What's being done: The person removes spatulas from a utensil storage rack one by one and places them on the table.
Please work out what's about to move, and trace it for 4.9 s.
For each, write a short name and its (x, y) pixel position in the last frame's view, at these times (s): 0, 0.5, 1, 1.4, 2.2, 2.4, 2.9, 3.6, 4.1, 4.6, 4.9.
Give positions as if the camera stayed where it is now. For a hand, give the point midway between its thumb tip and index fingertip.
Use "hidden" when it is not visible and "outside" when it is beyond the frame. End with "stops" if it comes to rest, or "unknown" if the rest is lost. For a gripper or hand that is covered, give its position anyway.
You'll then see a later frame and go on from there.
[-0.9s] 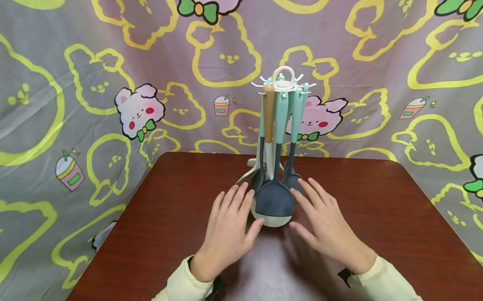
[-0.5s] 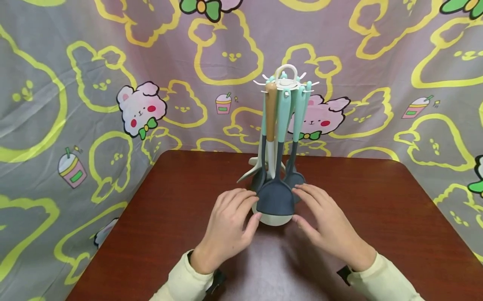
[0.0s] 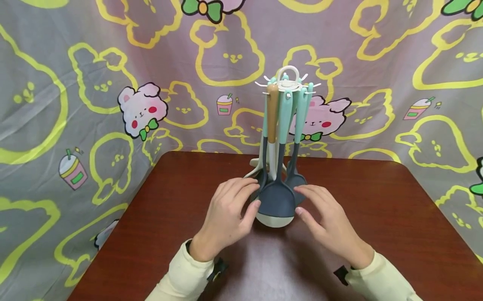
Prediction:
left hand: (258, 194) (254, 142) (255, 90) (268, 79) (272, 87) (272, 87) (270, 87) (272, 87) (272, 82) stops
right hand: (296, 200) (299, 196) (293, 200) (291, 200) (293, 203) (293, 203) (290, 201) (284, 182) (284, 169) (287, 158) (281, 157)

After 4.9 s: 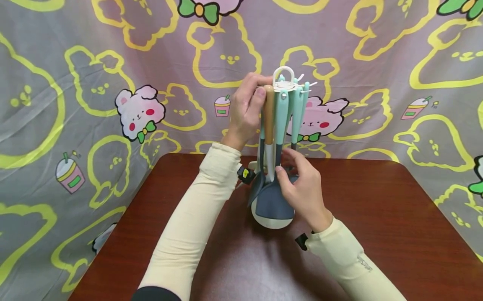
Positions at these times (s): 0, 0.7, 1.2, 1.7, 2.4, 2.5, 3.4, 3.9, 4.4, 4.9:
wide dark gray spatula with mint handle: (278, 161) (277, 161) (278, 161) (279, 161) (279, 160) (279, 160) (281, 162) (284, 163) (302, 165) (315, 167)
right hand: (279, 159) (274, 162) (274, 162) (275, 162) (275, 162) (275, 162) (277, 163) (279, 165) (296, 168) (310, 171)

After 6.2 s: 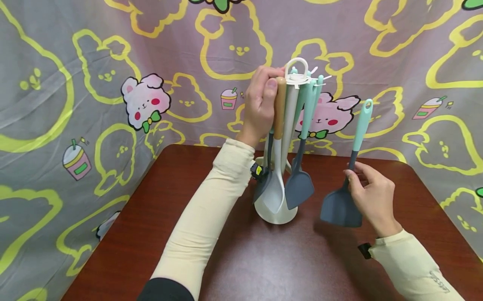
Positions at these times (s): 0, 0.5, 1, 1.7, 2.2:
wide dark gray spatula with mint handle: (351, 167) (362, 168) (372, 170) (384, 173) (389, 175)
right hand: (348, 168) (359, 168) (369, 170) (384, 172) (388, 174)

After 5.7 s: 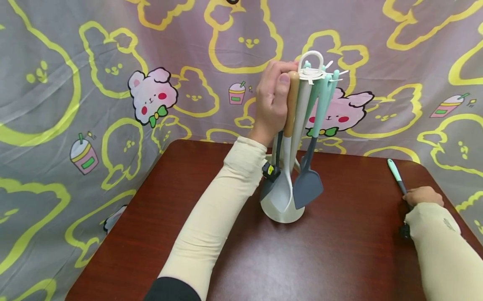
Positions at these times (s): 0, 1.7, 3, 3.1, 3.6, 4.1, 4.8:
wide dark gray spatula with mint handle: hidden (407, 193) hidden hidden (414, 202) stops

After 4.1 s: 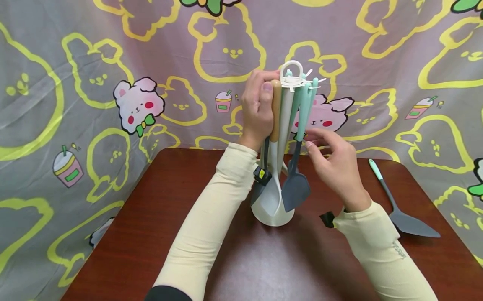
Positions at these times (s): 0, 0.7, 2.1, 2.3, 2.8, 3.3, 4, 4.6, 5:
narrower dark gray spatula with mint handle: (298, 147) (297, 148) (306, 148) (306, 148) (306, 149) (307, 149) (309, 149) (312, 150) (313, 150)
right hand: (308, 136) (296, 139) (302, 140) (302, 140) (302, 141) (303, 140) (305, 138) stops

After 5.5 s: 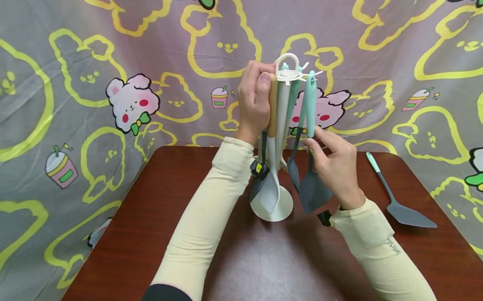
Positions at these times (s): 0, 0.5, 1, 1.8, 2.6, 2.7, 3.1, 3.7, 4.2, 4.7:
narrower dark gray spatula with mint handle: (311, 144) (313, 143) (320, 142) (322, 144) (334, 146) (335, 147) (342, 154) (351, 161) (359, 169) hidden
right hand: (305, 133) (307, 134) (316, 131) (316, 134) (331, 131) (333, 131) (343, 135) (350, 143) (357, 151) unknown

